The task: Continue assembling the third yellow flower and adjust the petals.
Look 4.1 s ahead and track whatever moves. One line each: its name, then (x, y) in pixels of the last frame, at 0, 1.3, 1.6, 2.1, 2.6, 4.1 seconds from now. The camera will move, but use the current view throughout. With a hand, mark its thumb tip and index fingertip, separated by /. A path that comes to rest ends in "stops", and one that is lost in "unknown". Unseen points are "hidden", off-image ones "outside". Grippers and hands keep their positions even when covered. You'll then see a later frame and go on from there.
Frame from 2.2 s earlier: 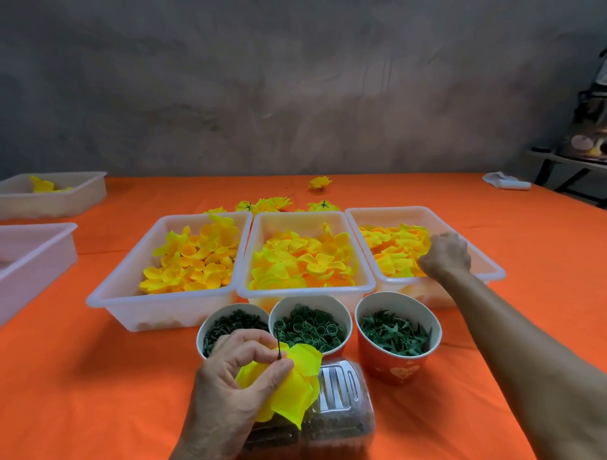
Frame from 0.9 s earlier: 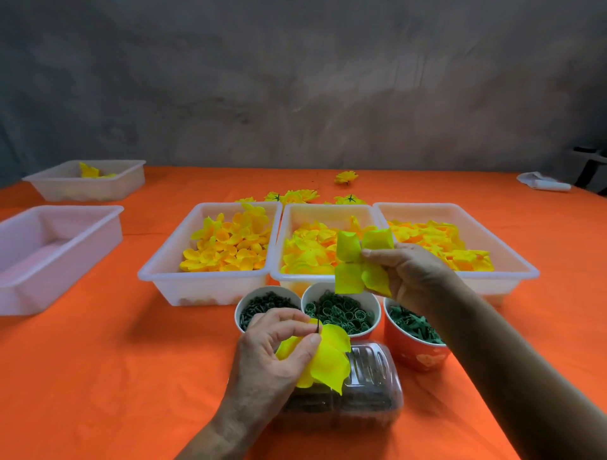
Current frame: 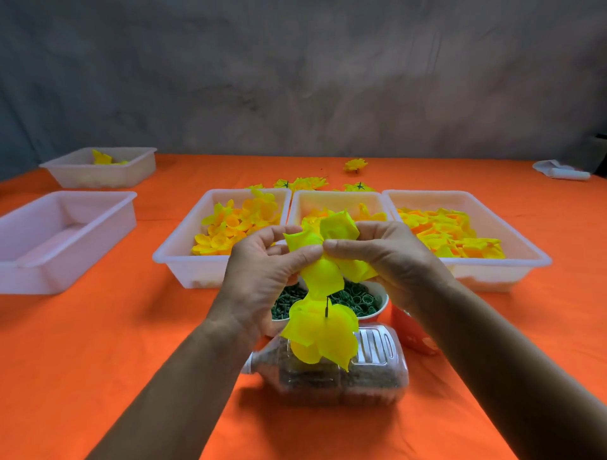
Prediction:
yellow four-lobed petal layer: (327, 252) (327, 261) (328, 272) (330, 279) stops
left hand: (325, 250)/(309, 230) (324, 263)/(316, 245) (326, 273)/(318, 251) (329, 281)/(323, 259) (327, 284)/(320, 258) (328, 291)/(327, 260)
right hand: (324, 249)/(318, 239) (324, 264)/(324, 243) (323, 275)/(327, 254) (327, 282)/(324, 261) (327, 285)/(321, 273) (329, 292)/(318, 272)

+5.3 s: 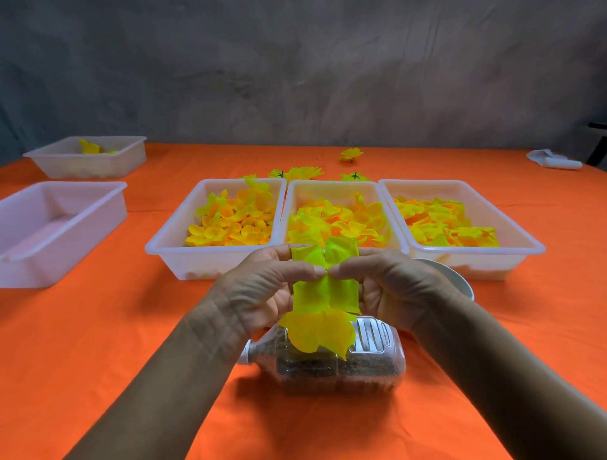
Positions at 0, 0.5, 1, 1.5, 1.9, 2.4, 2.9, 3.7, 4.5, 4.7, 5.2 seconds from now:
yellow four-lobed petal layer: (326, 275) (327, 283) (324, 286) (325, 294) (324, 293) (324, 296) (325, 300) (325, 303) (324, 309) stops
left hand: (324, 280)/(331, 250) (323, 282)/(326, 255) (323, 278)/(318, 254) (322, 285)/(320, 261) (318, 280)/(316, 257) (320, 284)/(320, 264) (323, 288)/(322, 261) (323, 295)/(324, 268) (324, 300)/(321, 275) (323, 300)/(320, 275) (320, 305)/(315, 288)
right hand: (323, 279)/(309, 260) (325, 281)/(312, 268) (327, 282)/(328, 273) (327, 295)/(325, 277) (323, 295)/(319, 277) (323, 296)/(320, 284) (328, 296)/(326, 290) (325, 305)/(323, 291) (324, 307)/(329, 290) (322, 309)/(329, 290) (321, 314)/(332, 292)

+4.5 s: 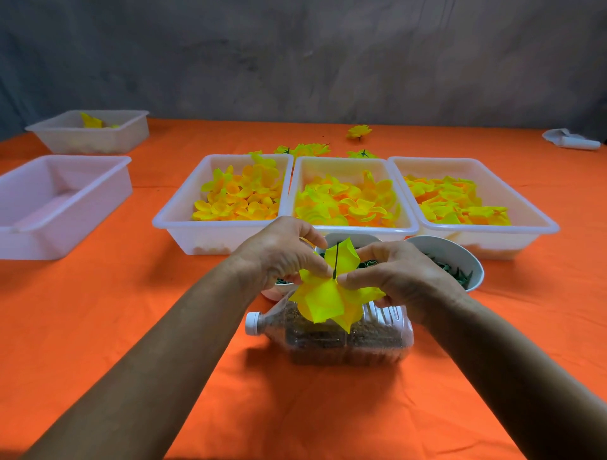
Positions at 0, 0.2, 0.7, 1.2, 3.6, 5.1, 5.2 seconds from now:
yellow four-lobed petal layer: hidden hidden hidden hidden (443, 201) (394, 187) (390, 190)
left hand: (334, 273)/(331, 249) (333, 274)/(329, 249) (329, 278)/(324, 262) (318, 282)/(314, 273) (344, 281)/(334, 283) (334, 277)/(338, 275) (335, 274)/(339, 272)
right hand: (334, 280)/(339, 264) (332, 282)/(339, 264) (330, 286)/(342, 266) (338, 294)/(349, 270) (458, 202)/(461, 204) (395, 191)/(393, 191) (389, 195)/(385, 195)

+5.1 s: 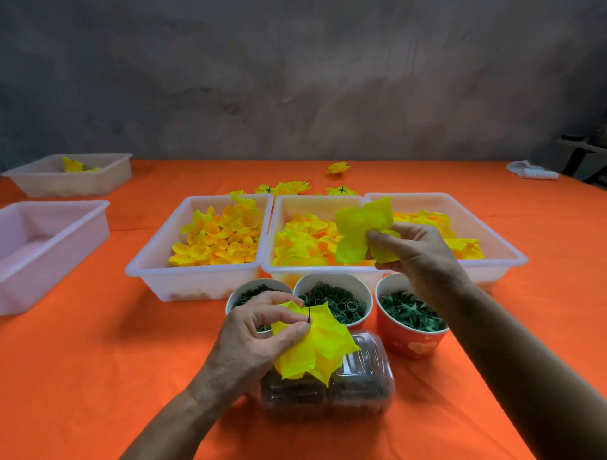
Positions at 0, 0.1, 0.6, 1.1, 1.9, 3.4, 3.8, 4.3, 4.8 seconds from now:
yellow four-lobed petal layer: (365, 230) (361, 234) (317, 249) (310, 252) (309, 262) (308, 287) (310, 291) (311, 295) (310, 299)
left hand: (309, 326)/(313, 324) (309, 323)/(314, 320) (310, 250)/(303, 243) (276, 258)/(294, 243) (277, 240)/(268, 252) (308, 289)/(305, 282) (311, 295)/(308, 287) (312, 299)/(311, 283) (306, 291)/(304, 283)
right hand: (367, 234)/(365, 234) (360, 238)/(357, 238) (316, 251)/(306, 247) (332, 252)/(321, 235) (308, 269)/(316, 249) (304, 287)/(313, 257) (308, 294)/(316, 268) (309, 295)/(313, 280) (310, 301)/(320, 277)

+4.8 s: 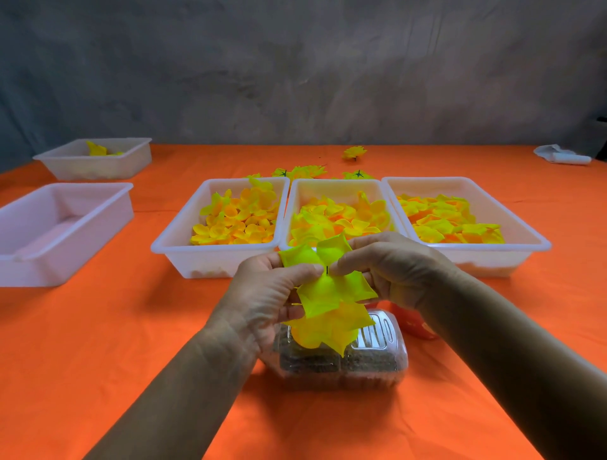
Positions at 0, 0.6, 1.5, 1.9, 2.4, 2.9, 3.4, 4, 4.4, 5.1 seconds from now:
yellow four-lobed petal layer: (327, 275) (328, 285) (327, 296) (327, 296) (326, 296) (327, 299) (326, 300) (326, 305) stops
left hand: (323, 268)/(321, 260) (316, 278)/(317, 277) (313, 290)/(310, 294) (320, 291)/(316, 293) (320, 294)/(307, 295) (320, 298)/(319, 290) (320, 296)/(310, 301) (319, 302)/(306, 302) (331, 306)/(289, 308) (324, 303)/(326, 299)
right hand: (327, 277)/(337, 255) (326, 278)/(319, 258) (326, 293)/(317, 266) (327, 291)/(319, 265) (328, 295)/(317, 267) (324, 294)/(311, 265) (326, 297)/(315, 266) (329, 305)/(318, 280) (327, 303)/(332, 278) (324, 303)/(321, 298)

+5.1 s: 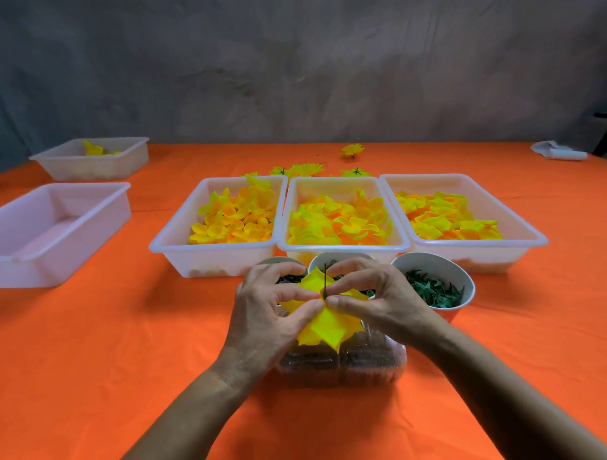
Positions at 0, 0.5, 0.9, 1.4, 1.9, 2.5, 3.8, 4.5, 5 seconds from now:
green star-shaped plastic calyx: hidden hidden hidden (419, 276) (408, 256) (376, 253) (322, 248) (325, 262) (324, 272)
left hand: (322, 300)/(325, 296) (339, 301)/(327, 301) (330, 303)/(328, 297) (331, 303)/(329, 299) (330, 301)/(327, 298) (329, 300)/(327, 296) (320, 232)/(316, 252) (324, 249)/(322, 255) (321, 255)/(320, 263)
right hand: (323, 301)/(319, 295) (324, 302)/(318, 290) (431, 279)/(421, 269) (419, 281)/(418, 276) (412, 246)/(411, 235) (389, 253)/(383, 240) (332, 253)/(320, 240) (330, 264)/(324, 251) (324, 271)/(317, 260)

